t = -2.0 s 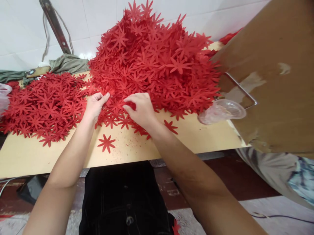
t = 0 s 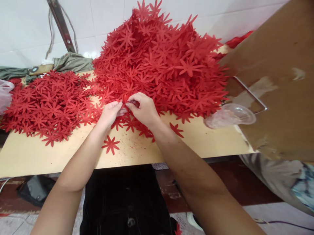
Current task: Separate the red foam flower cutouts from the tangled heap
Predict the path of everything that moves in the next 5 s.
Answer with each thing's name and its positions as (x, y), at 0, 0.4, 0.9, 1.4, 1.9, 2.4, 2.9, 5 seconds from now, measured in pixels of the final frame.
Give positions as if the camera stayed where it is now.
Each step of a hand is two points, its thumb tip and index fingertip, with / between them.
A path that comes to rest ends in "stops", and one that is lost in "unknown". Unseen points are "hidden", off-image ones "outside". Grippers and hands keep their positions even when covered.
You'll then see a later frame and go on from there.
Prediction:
red foam flower cutout: (110, 144) (110, 144) (110, 144) (110, 144) (115, 139) (98, 123) (94, 122) hidden
red foam flower cutout: (124, 102) (118, 101) (130, 103) (108, 98) hidden hidden hidden hidden
left hand: (123, 100)/(124, 106) (122, 103)/(121, 97) (129, 102)/(129, 102) (112, 99)/(110, 95) (97, 95)/(98, 91) (80, 91)/(82, 89) (83, 98)/(86, 93) (94, 88)/(98, 86)
right hand: (128, 104)/(127, 105) (144, 96)/(147, 94) (131, 103)/(132, 105) (138, 102)/(141, 94) (117, 138)/(114, 142) (97, 131)/(100, 111) (131, 104)/(126, 100) (151, 117)/(144, 105)

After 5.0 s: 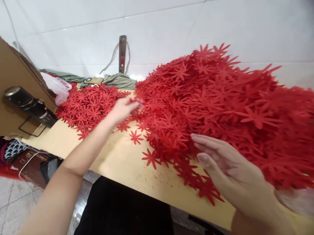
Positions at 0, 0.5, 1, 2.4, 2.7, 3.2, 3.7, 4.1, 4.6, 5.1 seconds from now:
small stack of red foam flowers: hidden hidden hidden hidden hidden (188, 136) (208, 155) (182, 136) (182, 136) (181, 139)
left hand: (138, 104)/(142, 104) (153, 133)/(174, 126) (160, 132)/(178, 122) (228, 152)/(195, 107) (205, 123)/(178, 100) (218, 132)/(195, 107) (229, 149)/(205, 117) (183, 114)/(172, 103) (189, 141)/(183, 136) (185, 145)/(184, 132)
right hand: (196, 153)/(189, 138) (164, 138)/(155, 126) (166, 150)/(168, 122) (251, 141)/(193, 111) (224, 148)/(179, 121) (224, 140)/(181, 115) (229, 141)/(190, 117) (191, 133)/(182, 127) (208, 133)/(181, 129) (192, 138)/(178, 133)

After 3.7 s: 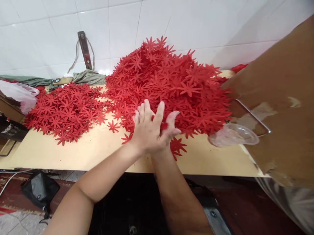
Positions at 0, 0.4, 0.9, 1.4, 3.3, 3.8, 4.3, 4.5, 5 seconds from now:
small stack of red foam flowers: (163, 125) (143, 116) (144, 116) (144, 118) (126, 111) stops
left hand: (172, 116)/(157, 98) (143, 98)/(135, 92) (149, 118)/(146, 116) (147, 122)/(146, 112) unknown
right hand: (171, 111)/(146, 99) (149, 112)/(142, 108) (159, 108)/(142, 110) (148, 115)/(140, 114) (125, 117)/(125, 114) (123, 113)/(124, 112) (132, 110)/(135, 110) (134, 110)/(137, 111) (134, 113)/(137, 109)

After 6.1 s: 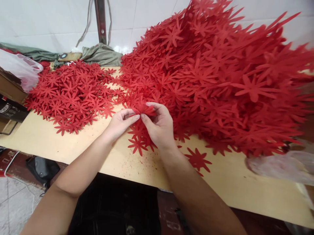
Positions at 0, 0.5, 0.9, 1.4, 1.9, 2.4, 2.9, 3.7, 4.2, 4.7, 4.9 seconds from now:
small stack of red foam flowers: (143, 109) (141, 110) (142, 110) (140, 109) (144, 110) (143, 108) (139, 110) (133, 109) (133, 105) (133, 102) (132, 102)
left hand: (142, 114)/(139, 114) (141, 114)/(133, 115) (141, 114)/(134, 114) (139, 112)/(131, 114) (132, 107)/(127, 103) (145, 116)/(144, 112) (141, 115)/(138, 110) (140, 109)/(133, 108) (144, 108)/(136, 103) (142, 110)/(133, 106) (141, 107)/(132, 104)
right hand: (141, 114)/(146, 106) (138, 117)/(141, 111) (143, 112)/(147, 107) (138, 115)/(143, 111) (150, 109)/(155, 111) (143, 112)/(144, 114) (142, 114)/(140, 112) (137, 109)/(138, 108) (138, 104)/(138, 104) (133, 106)/(138, 101) (136, 105)/(138, 104)

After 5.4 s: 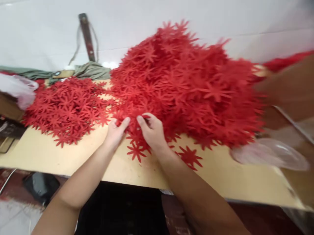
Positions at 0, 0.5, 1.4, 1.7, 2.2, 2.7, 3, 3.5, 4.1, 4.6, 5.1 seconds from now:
small stack of red foam flowers: (132, 117) (131, 122) (133, 118) (133, 116) (119, 111) (129, 116) (128, 114) (130, 118) (127, 114) (128, 118) (129, 118)
left hand: (132, 117)/(130, 117) (137, 130)/(137, 122) (133, 120)/(128, 120) (134, 119)/(131, 118) (121, 113)/(116, 119) (134, 119)/(129, 120) (134, 118)/(129, 118) (139, 122)/(134, 121) (133, 118)/(128, 117) (137, 120)/(132, 116) (137, 122)/(132, 122)

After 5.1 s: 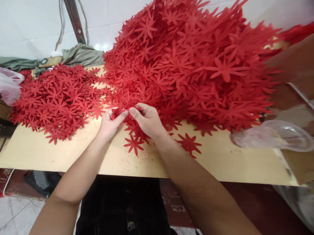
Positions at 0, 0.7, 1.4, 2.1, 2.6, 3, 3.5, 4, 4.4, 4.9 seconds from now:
small stack of red foam flowers: (124, 108) (116, 107) (120, 107) (123, 107) (120, 107) (123, 108) (123, 106) stops
left hand: (132, 112)/(127, 112) (116, 106)/(115, 107) (128, 108)/(123, 116) (132, 112)/(128, 106) (128, 109)/(122, 110) (129, 108)/(124, 111) (130, 108)/(123, 115) (125, 106)/(121, 112) (125, 110)/(125, 107) (125, 107)/(124, 111)
right hand: (129, 108)/(134, 117) (130, 109)/(133, 98) (125, 112)/(127, 112) (140, 100)/(143, 103) (154, 94)/(153, 94) (145, 100)/(152, 87) (136, 103)/(137, 104) (126, 112)/(125, 109) (144, 101)/(146, 89) (127, 112)/(128, 111)

